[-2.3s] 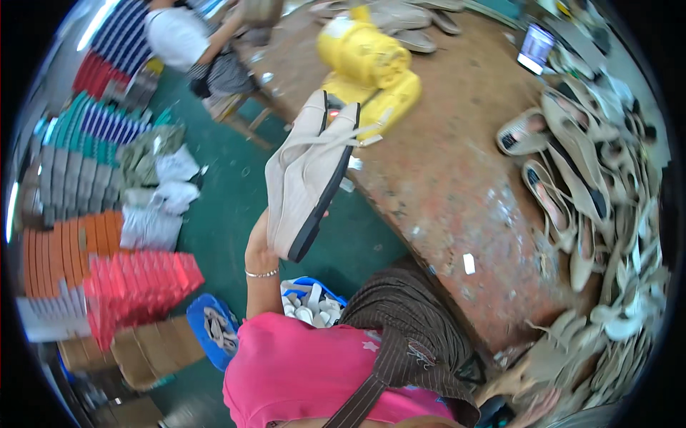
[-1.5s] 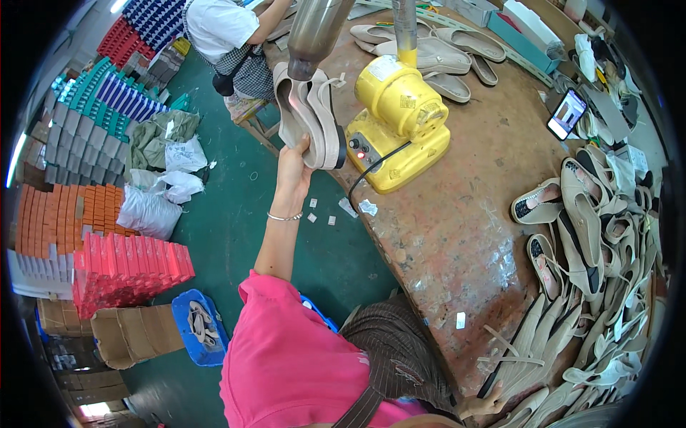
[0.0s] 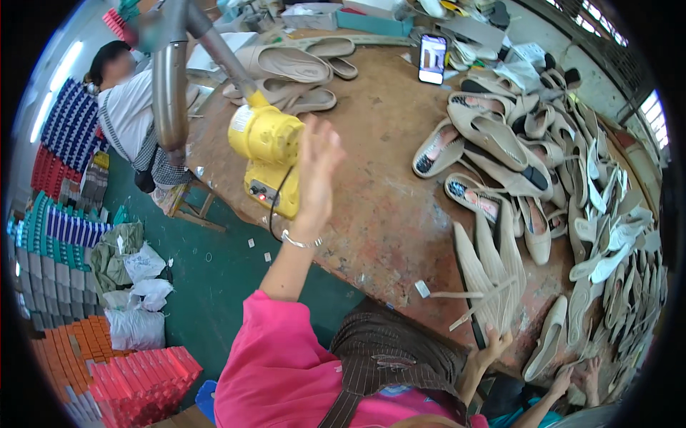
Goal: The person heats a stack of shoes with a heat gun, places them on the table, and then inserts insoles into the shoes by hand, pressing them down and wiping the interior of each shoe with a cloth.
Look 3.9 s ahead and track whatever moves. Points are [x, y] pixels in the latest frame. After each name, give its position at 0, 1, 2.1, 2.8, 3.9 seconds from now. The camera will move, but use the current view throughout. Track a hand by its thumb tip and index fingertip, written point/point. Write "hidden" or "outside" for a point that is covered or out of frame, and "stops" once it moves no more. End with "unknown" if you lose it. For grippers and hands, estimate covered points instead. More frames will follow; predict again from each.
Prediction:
stack of three beige shoes: [489, 273] [223, 223] [255, 276] [274, 57] [304, 92]
stacked pair of beige shoes: [547, 337] [547, 337] [547, 337] [547, 337] [555, 307]
left hand: [331, 137]/[312, 122] [177, 255]/[188, 223] [237, 252]/[249, 227] [299, 58]/[285, 53] [434, 300]/[443, 292]
right hand: [487, 328]/[501, 317] [411, 270]/[407, 260] [416, 270]/[408, 265] [403, 272]/[396, 265] [530, 339]/[547, 334]

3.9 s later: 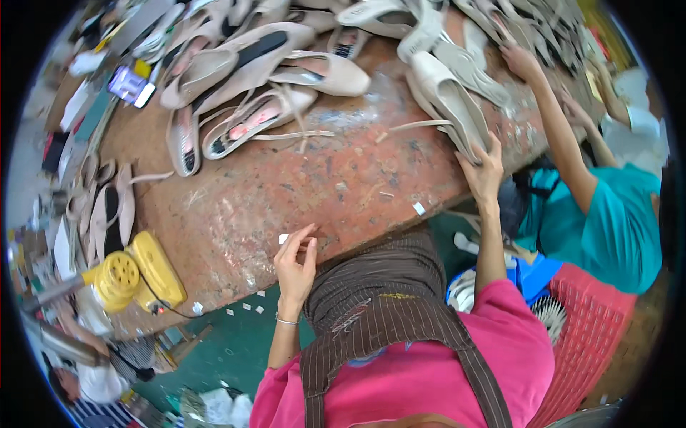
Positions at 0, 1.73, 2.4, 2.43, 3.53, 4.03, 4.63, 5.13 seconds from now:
stacked pair of beige shoes: [448, 105] [141, 367] [187, 354] [192, 346] hidden hidden hidden hidden
left hand: [313, 239]/[313, 225] [151, 393]/[140, 375] [199, 380]/[185, 357] [203, 374]/[190, 349] [256, 169]/[232, 138] unknown
right hand: [459, 155]/[470, 134] [302, 216]/[293, 219] [303, 218]/[289, 221] [303, 219]/[289, 222] [289, 241]/[276, 240] [425, 180]/[444, 159] [411, 171]/[421, 151] [419, 184]/[423, 168]

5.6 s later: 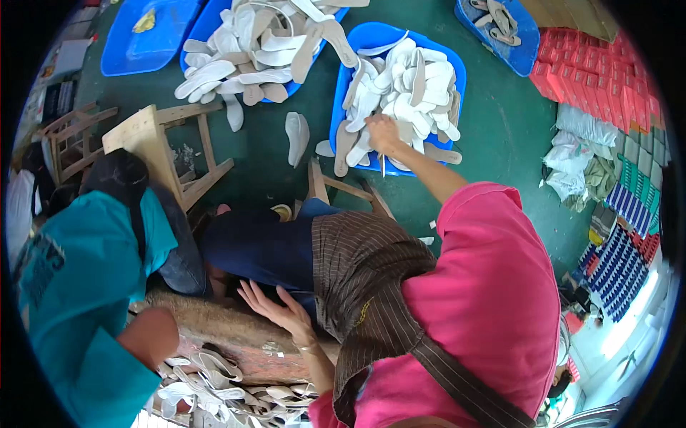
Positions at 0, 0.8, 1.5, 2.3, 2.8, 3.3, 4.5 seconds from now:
bunch of white insoles: [416, 94] [416, 94] [409, 86] [424, 102] [428, 117] [303, 379] [280, 394]
left hand: [277, 286]/[250, 280] [297, 239]/[280, 228] [295, 241]/[281, 232] [289, 234]/[277, 225] [299, 254]/[276, 243] [326, 399]/[280, 374] [346, 376]/[341, 383]
right hand: [372, 138]/[367, 122] [407, 99]/[382, 83] [419, 102]/[404, 93] [443, 97]/[435, 74] [457, 95]/[453, 70] [272, 304]/[224, 276] [315, 359]/[330, 363]

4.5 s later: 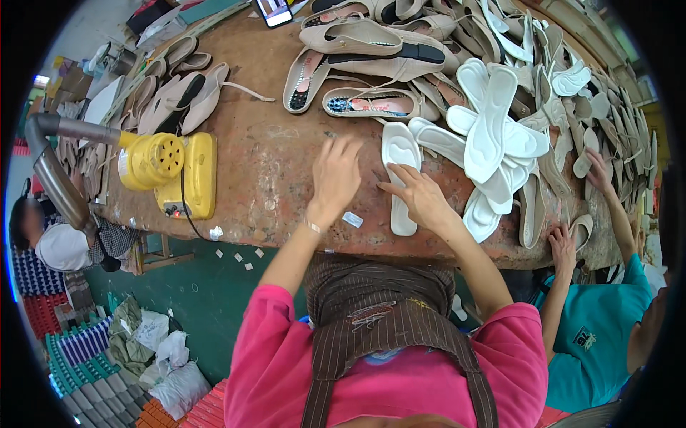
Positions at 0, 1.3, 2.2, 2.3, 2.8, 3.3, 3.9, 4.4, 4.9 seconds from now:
beige flat shoe with strap: [377, 104] [352, 226] [345, 226] [344, 227] [341, 227] [343, 226] [349, 227] [371, 204] [372, 195]
white and beige insole: [401, 177] [485, 205] [355, 227] [356, 228] [352, 227] [351, 227] [357, 227] [373, 206] [371, 204]
left hand: [354, 159]/[359, 140] [312, 254]/[299, 241] [316, 236]/[296, 217] [317, 236]/[297, 217] [319, 234]/[298, 215] [311, 229]/[299, 214] [298, 220]/[297, 216] [355, 256]/[344, 262] [388, 278]/[386, 249]
right hand: [412, 201]/[385, 185] [503, 185]/[484, 168] [345, 241]/[338, 232] [346, 245]/[341, 234] [339, 236]/[328, 231] [337, 232]/[327, 228] [331, 246]/[316, 235] [391, 159]/[393, 147] [362, 209]/[359, 192]

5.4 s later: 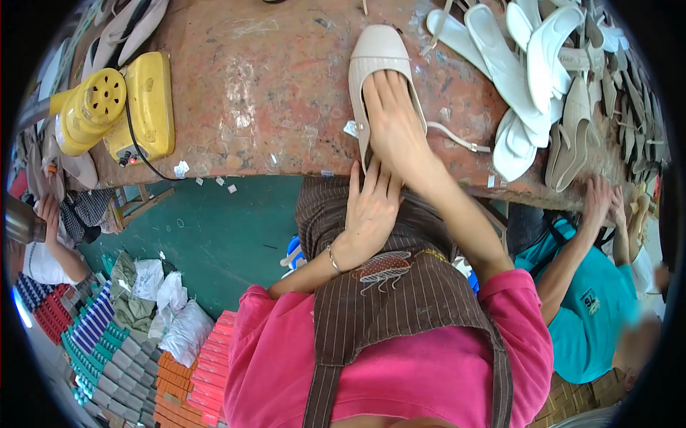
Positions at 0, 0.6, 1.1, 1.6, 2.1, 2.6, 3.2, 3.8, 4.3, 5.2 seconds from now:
beige flat shoe with strap: [384, 96] [388, 94] [361, 82] [213, 103] stops
beige flat shoe with strap: hidden hidden outside outside outside [384, 132] [378, 130] [380, 134] [392, 120] [414, 105]
white and beige insole: [384, 105] [388, 103] [361, 89] [217, 111] stops
white and beige insole: hidden hidden hidden [504, 104] [540, 141] [425, 145] [386, 130] [389, 132] [394, 124] [412, 116]
left hand: [395, 198]/[394, 168] [395, 197]/[396, 168] [375, 148]/[368, 150] outside [333, 13]/[327, 4] [308, 155]/[293, 147] [325, 139]/[304, 121] [315, 129]/[309, 128] [329, 144]/[324, 152] [397, 206]/[399, 183]
right hand: [373, 109]/[369, 74] [372, 100]/[375, 77] [451, 74]/[453, 48] [509, 79]/[515, 66] [561, 139]/[546, 97] [414, 164]/[402, 137] [360, 143]/[349, 133] [363, 145]/[343, 132] [401, 106]/[399, 88] [390, 121]/[397, 85]

